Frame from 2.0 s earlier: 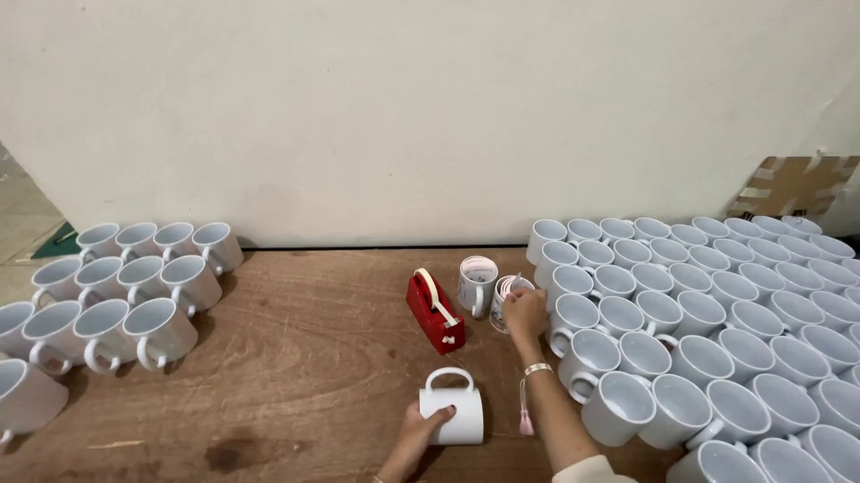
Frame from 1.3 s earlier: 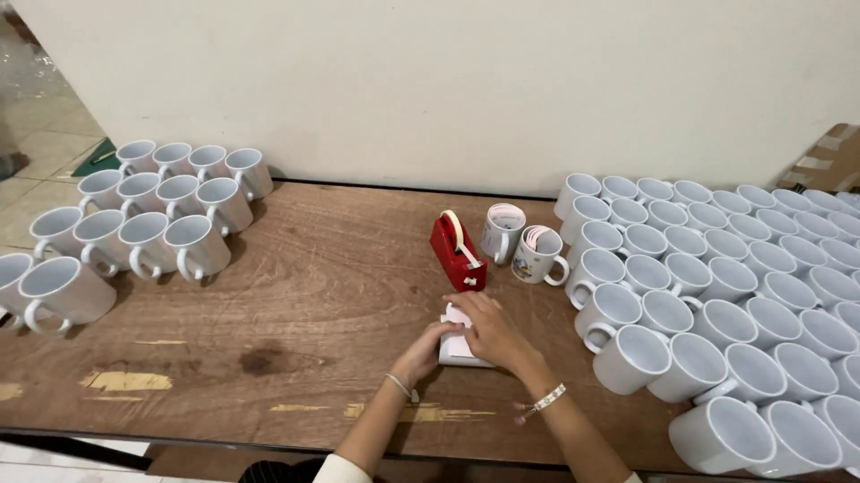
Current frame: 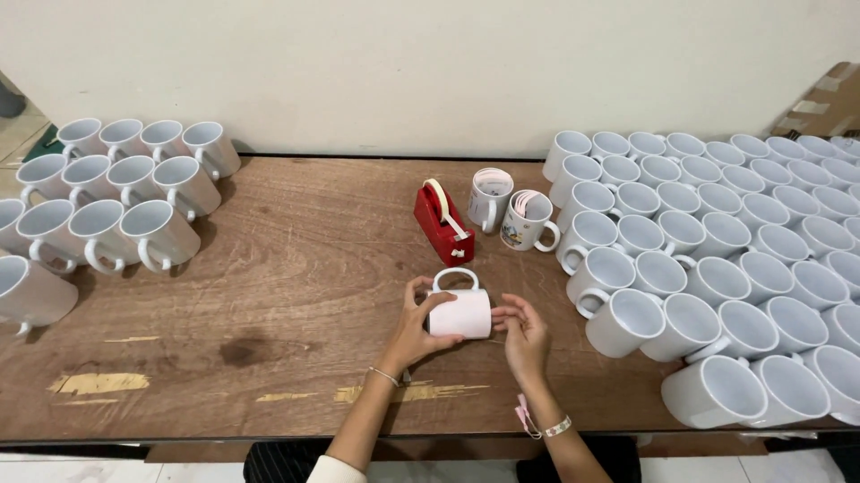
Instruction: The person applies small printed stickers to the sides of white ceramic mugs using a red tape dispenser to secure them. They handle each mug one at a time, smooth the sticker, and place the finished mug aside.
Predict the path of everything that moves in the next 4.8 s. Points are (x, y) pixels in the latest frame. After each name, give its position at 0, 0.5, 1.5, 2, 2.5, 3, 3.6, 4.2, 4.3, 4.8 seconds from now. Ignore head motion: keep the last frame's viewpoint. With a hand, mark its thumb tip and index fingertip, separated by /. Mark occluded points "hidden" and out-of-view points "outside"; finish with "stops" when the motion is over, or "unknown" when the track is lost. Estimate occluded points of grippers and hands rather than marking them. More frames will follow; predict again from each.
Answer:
white ceramic mug: (460, 313) (460, 312) (457, 316) (456, 317) (457, 315) (456, 313) (458, 304) (455, 296) stops
pale pink paper sticker: (460, 315) (460, 316) (459, 318) (458, 319) (460, 320) (456, 320) (459, 305) (455, 291) stops
small piece of tape: hidden hidden hidden (474, 254) (467, 297) hidden hidden hidden hidden hidden
left hand: (465, 343)/(454, 297) (466, 342)/(456, 300) (461, 344)/(455, 307) (462, 347)/(454, 308) (465, 344)/(455, 305) (465, 343)/(455, 304) (464, 329)/(432, 282) (453, 303)/(447, 300) stops
right hand: (511, 321)/(504, 298) (512, 327)/(510, 297) (460, 230)/(454, 235) (474, 258)/(474, 258) (468, 301)/(471, 296) (464, 304)/(458, 296) (464, 325)/(462, 287) (501, 274)/(503, 247) (505, 260)/(503, 246) (458, 233)/(456, 230)

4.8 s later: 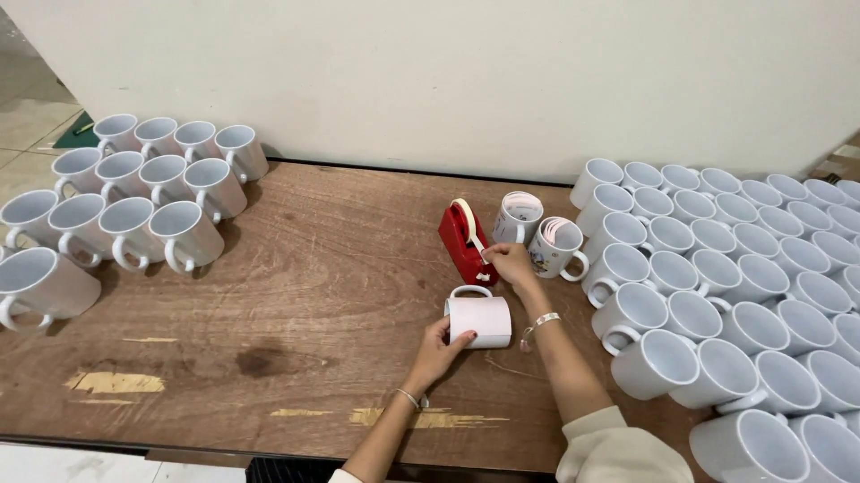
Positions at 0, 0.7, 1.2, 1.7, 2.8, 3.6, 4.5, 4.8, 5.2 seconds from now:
white ceramic mug: (478, 321) (477, 323) (477, 320) (477, 322) (476, 346) (476, 333) (475, 329) (476, 344) (480, 342)
pale pink paper sticker: (480, 317) (479, 319) (479, 314) (479, 316) (477, 348) hidden hidden hidden hidden
small piece of tape: hidden (504, 270) (493, 333) hidden hidden hidden hidden hidden hidden
left hand: (476, 333)/(471, 328) (477, 333)/(469, 330) (477, 332)/(472, 327) (478, 334)/(474, 327) (459, 323)/(459, 337) (457, 325)/(464, 323) (449, 315)/(457, 322) (458, 308)/(461, 314) (464, 325)/(464, 325)
right hand: (483, 256)/(481, 252) (504, 275)/(502, 274) (494, 337)/(496, 330) (484, 329)/(509, 322) (499, 310)/(496, 302) (523, 292)/(524, 283) (543, 209)/(539, 200) (459, 329)/(453, 310) (492, 344)/(493, 314)

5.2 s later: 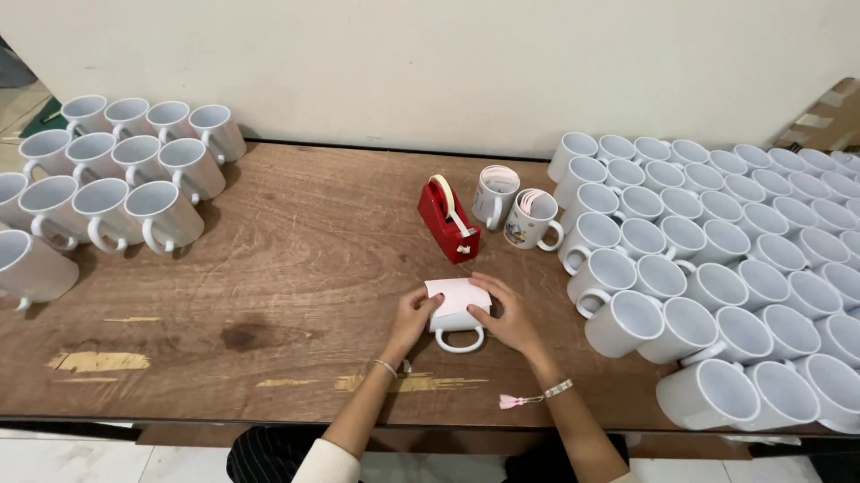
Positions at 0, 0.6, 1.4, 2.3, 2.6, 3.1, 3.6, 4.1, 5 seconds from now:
pale pink paper sticker: (457, 295) (459, 295) (458, 297) (458, 296) (457, 295) (458, 298) (459, 306) (458, 313) (457, 303)
small piece of tape: hidden hidden hidden hidden hidden (470, 242) (471, 271) (459, 289) hidden
left hand: (443, 295)/(443, 295) (459, 313)/(450, 282) (460, 313)/(451, 283) (459, 315)/(450, 283) (456, 312)/(450, 282) (459, 315)/(448, 284) (464, 326)/(455, 292) stops
right hand: (469, 308)/(469, 280) (499, 303)/(505, 274) (498, 315)/(489, 269) (477, 238)/(474, 229) (461, 226)/(455, 230) (472, 245)/(470, 243) (476, 265)/(470, 264) (462, 291)/(464, 280) (472, 324)/(462, 300)

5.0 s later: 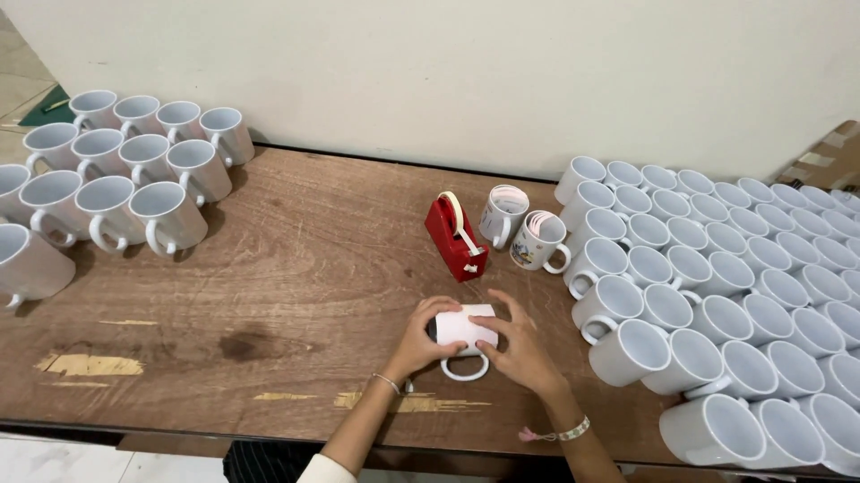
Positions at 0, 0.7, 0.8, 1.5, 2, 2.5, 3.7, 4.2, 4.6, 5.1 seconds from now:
white ceramic mug: (465, 331) (460, 316) (462, 315) (463, 314) (463, 317) (461, 317) (463, 321) (463, 324) (476, 325) (394, 328)
pale pink paper sticker: (465, 325) (460, 300) (462, 299) (461, 297) (462, 298) (459, 300) (463, 306) (467, 306) hidden hidden
small piece of tape: hidden hidden hidden hidden (491, 271) (467, 311) hidden hidden hidden hidden
left hand: (468, 348)/(459, 311) (461, 305)/(450, 302) (462, 304)/(451, 300) (458, 297)/(451, 299) (459, 302)/(451, 300) (462, 306)/(452, 301) (462, 313)/(452, 308) (455, 298)/(454, 305) (471, 324)/(474, 315) (358, 336)/(383, 329)
right hand: (479, 348)/(469, 322) (478, 311)/(482, 285) (478, 314)/(482, 287) (480, 248)/(475, 247) (492, 272)/(491, 269) (471, 308)/(473, 302) (460, 324)/(484, 294) (468, 369)/(487, 293) (518, 304)/(477, 336) (428, 335)/(420, 350)

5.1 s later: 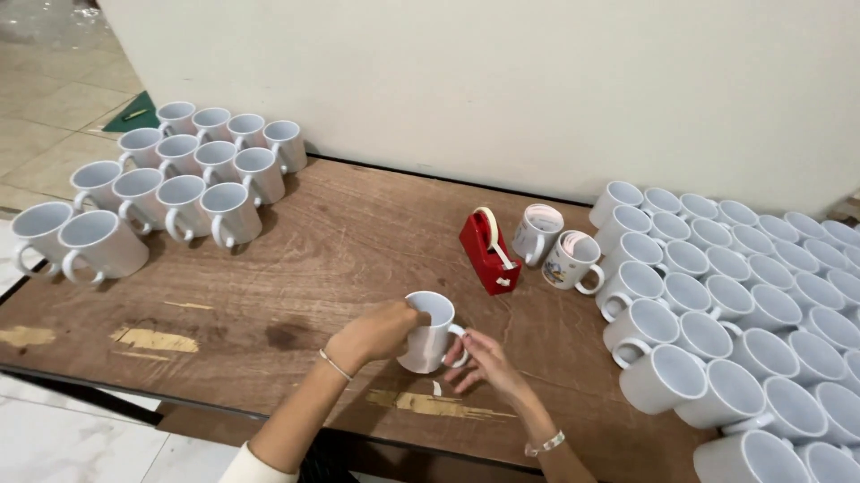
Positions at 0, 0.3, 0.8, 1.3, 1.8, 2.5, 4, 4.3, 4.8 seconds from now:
white ceramic mug: (427, 331) (373, 295) (357, 285) stops
white ceramic mug: (662, 380) (662, 380) (662, 380) (674, 383) (641, 378) (499, 348) (498, 337) stops
pale pink paper sticker: hidden hidden hidden hidden hidden hidden (602, 235) (554, 323) (503, 334)
left hand: (395, 334)/(419, 329) (336, 297)/(348, 297) (374, 281)/(386, 277) (673, 402)/(699, 384) (673, 404)/(650, 381) (506, 350)/(502, 336) (499, 306)/(486, 315) (492, 279)/(496, 297) (498, 353)/(501, 326)
right hand: (461, 339)/(453, 353) (387, 320)/(376, 333) (410, 306)/(410, 297) (717, 415)/(727, 399) (650, 419)/(710, 391) (528, 336)/(518, 343) (602, 242)/(613, 247) (552, 313)/(548, 301) (499, 331)/(510, 312)

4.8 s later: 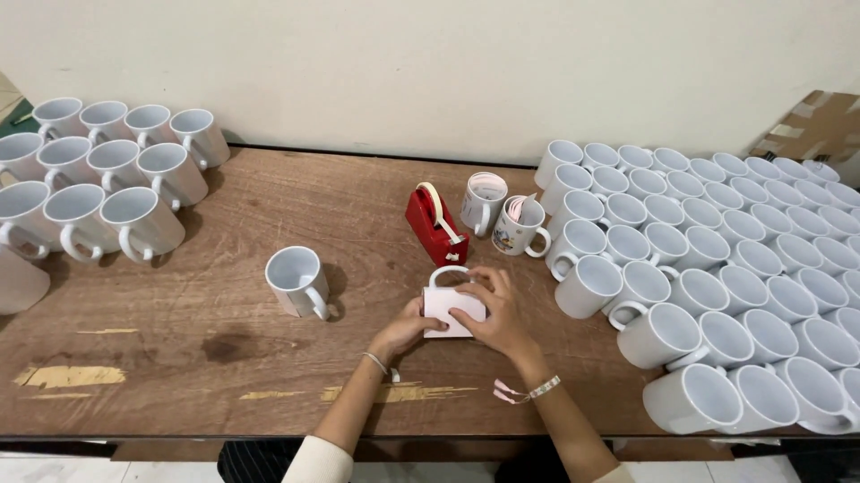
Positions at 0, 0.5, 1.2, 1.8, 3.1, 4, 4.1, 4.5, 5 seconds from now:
small piece of tape: hidden hidden hidden hidden hidden (498, 292) (501, 286) (461, 295) hidden
right hand: (448, 310)/(457, 289) (460, 325)/(462, 292) (499, 327)/(505, 293) (501, 318)/(499, 289) (475, 253)/(473, 254) (492, 318)/(504, 288) (497, 310)/(508, 283) (464, 301)/(466, 293) (461, 301)/(458, 293)

